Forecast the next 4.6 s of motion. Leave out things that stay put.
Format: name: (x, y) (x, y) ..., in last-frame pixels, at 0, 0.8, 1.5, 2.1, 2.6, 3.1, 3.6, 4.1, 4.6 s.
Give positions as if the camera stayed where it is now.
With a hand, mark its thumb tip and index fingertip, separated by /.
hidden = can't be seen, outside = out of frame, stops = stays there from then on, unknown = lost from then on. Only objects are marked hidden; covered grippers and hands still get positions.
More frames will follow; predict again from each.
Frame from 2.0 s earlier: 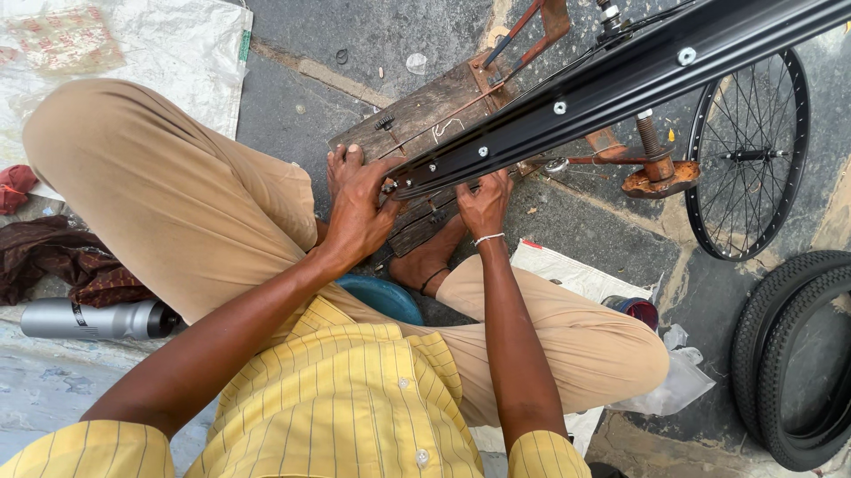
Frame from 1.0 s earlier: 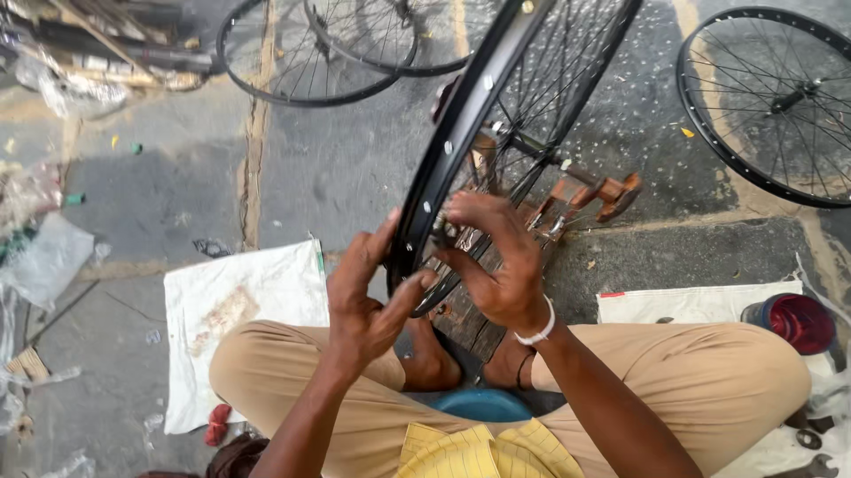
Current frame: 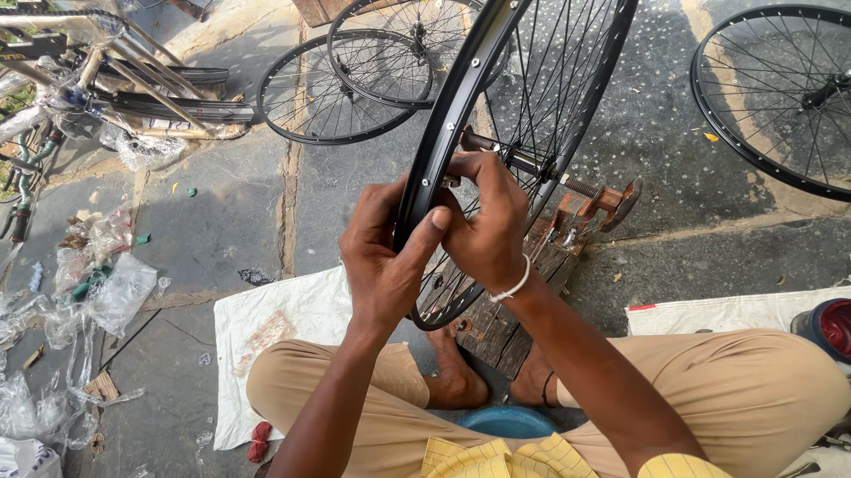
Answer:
black spoked bicycle wheel: (512, 149) (471, 215) (449, 251) (451, 267) (438, 274) (438, 274) (434, 273) (428, 273) hidden
round metal spoke wrench: (449, 181) (475, 249) (486, 277) stops

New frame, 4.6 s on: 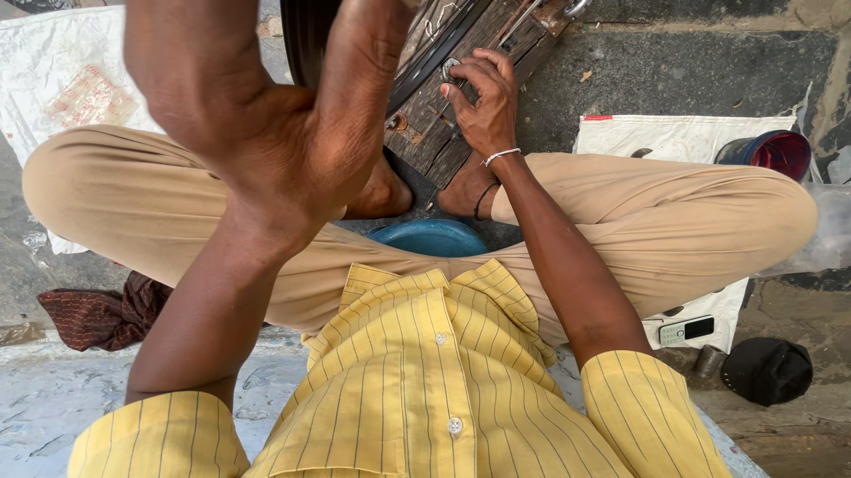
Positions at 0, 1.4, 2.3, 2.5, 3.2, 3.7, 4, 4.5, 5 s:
black spoked bicycle wheel: hidden (386, 26) (414, 18) outside outside outside outside outside outside
round metal spoke wrench: (451, 69) (451, 65) (433, 96) (377, 114) hidden hidden hidden hidden (533, 46)
right hand: (442, 89)/(452, 76) (446, 89)/(455, 77) (428, 109)/(437, 89) (390, 124)/(398, 88) (310, 75)/outside (335, 66)/outside (286, 90)/outside (417, 9)/outside (555, 58)/(558, 54)

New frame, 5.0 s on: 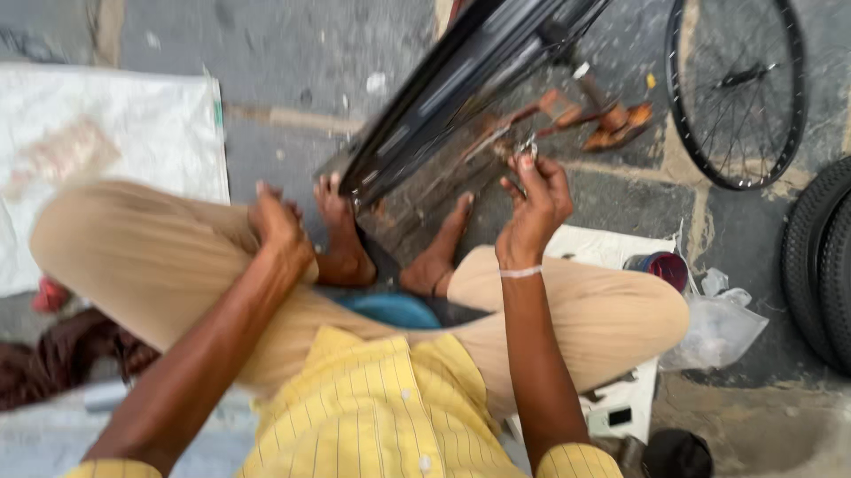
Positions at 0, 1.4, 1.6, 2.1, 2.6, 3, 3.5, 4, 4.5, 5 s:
black spoked bicycle wheel: (499, 66) (454, 106) (445, 110) (448, 103) (559, 39) stops
round metal spoke wrench: (527, 150) (464, 185) (463, 191) (450, 193) (459, 210) stops
rusty orange screw knob: (618, 129) (618, 129) (618, 129) (618, 129) (618, 129) (589, 142) (594, 120) (601, 93) (595, 117) (613, 125)
left hand: (293, 153)/(302, 152) (329, 168)/(346, 173) (376, 207)/(367, 179) (385, 200)/(371, 186) (352, 86)/(361, 70) outside outside outside outside outside
right hand: (526, 164)/(527, 162) (461, 186)/(463, 191) (459, 190)/(462, 194) (448, 216)/(453, 198) (620, 143)/(601, 142) (613, 129)/(597, 144) (571, 97)/(606, 82) (570, 116)/(599, 100) (588, 101)/(598, 115) (620, 127)/(613, 135)

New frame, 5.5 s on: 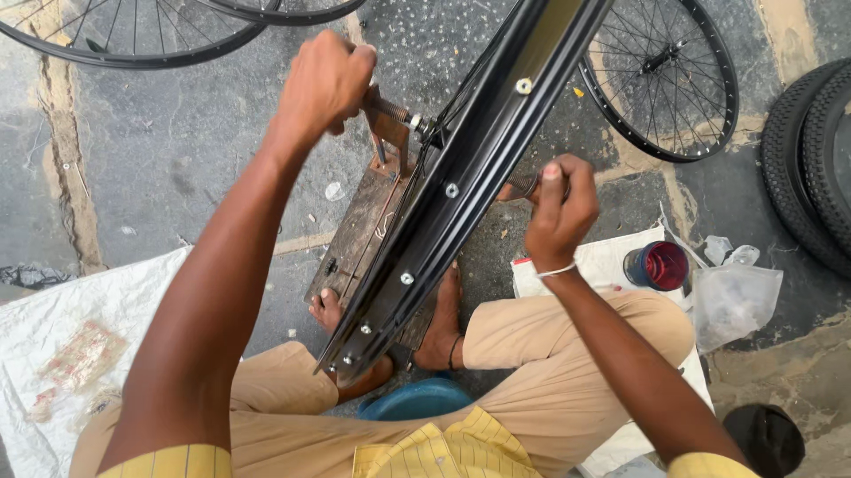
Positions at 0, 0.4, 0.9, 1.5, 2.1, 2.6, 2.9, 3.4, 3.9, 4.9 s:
dark brown screw knob: (354, 90) (361, 72) (355, 67) (360, 67) (355, 68) (337, 85) (359, 98) (353, 92) (352, 92) hidden
left hand: (367, 42)/(359, 73) (358, 25)/(377, 47) (367, 8)/(378, 33) (356, 24)/(372, 43) (358, 37)/(369, 42) (349, 23)/(352, 43) (386, 52)/(359, 80) (403, 65)/(360, 101) (405, 58)/(357, 97) (424, 8)/(450, 34)
right hand: (555, 151)/(550, 158) (553, 146)/(550, 165) (556, 143)/(546, 165) (548, 144)/(538, 165) (549, 142)/(533, 163) (543, 155)/(530, 166) (531, 194)/(541, 179) (545, 143)/(549, 136) (531, 138)/(548, 121) (513, 225)/(557, 184)

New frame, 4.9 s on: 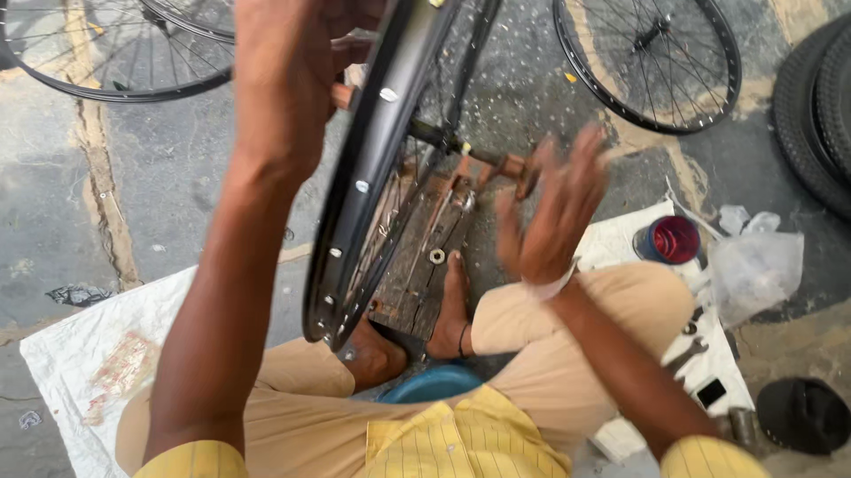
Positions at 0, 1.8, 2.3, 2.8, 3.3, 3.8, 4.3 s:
black spoked bicycle wheel: (406, 126) (410, 102) (500, 10) (712, 1) (677, 70) (716, 74) (632, 134)
dark brown screw knob: hidden hidden (278, 114) (278, 114) (278, 114) (278, 114) (294, 89)
rusty orange screw knob: (529, 175) (482, 199) (482, 199) (482, 199) (482, 199) (482, 199) (461, 189)
left hand: outside/(371, 14) (315, 71)/(312, 55) (229, 328)/(218, 315) (316, 301)/(304, 289) (295, 293)/(283, 282) (218, 268)/(201, 246) (255, 71)/(294, 119)
right hand: (496, 203)/(534, 157) (381, 105)/(458, 29) outside (820, 7)/(804, 18) (651, 121)/(646, 118) (670, 119)/(654, 126) (518, 182)/(518, 152)

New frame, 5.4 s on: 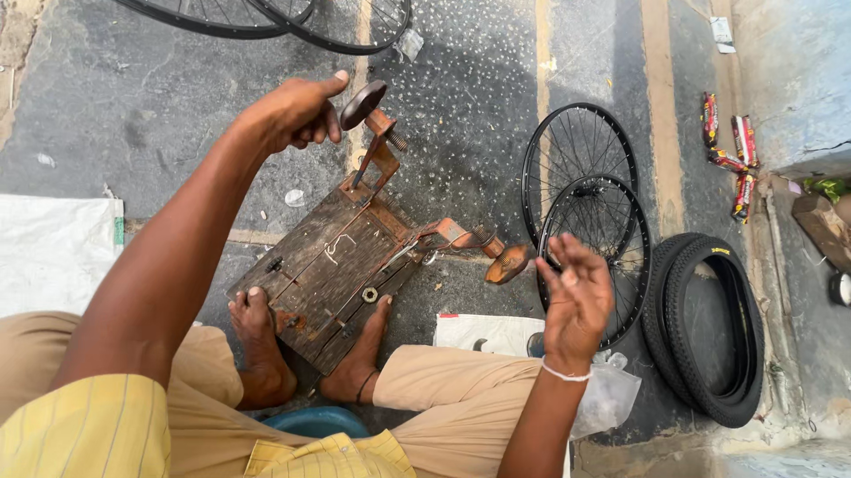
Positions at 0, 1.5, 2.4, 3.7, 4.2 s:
rusty orange screw knob: (508, 263) (515, 263) (522, 265) (517, 301) (517, 301)
left hand: (346, 72)/(343, 122) (347, 56)/(356, 92) (344, 59)/(345, 101) (290, 42)/(281, 56) outside/(268, 12)
right hand: (556, 262)/(555, 243) (540, 270)/(550, 241) (550, 263)/(538, 245) (390, 335)/(417, 339) (382, 341)/(397, 357)

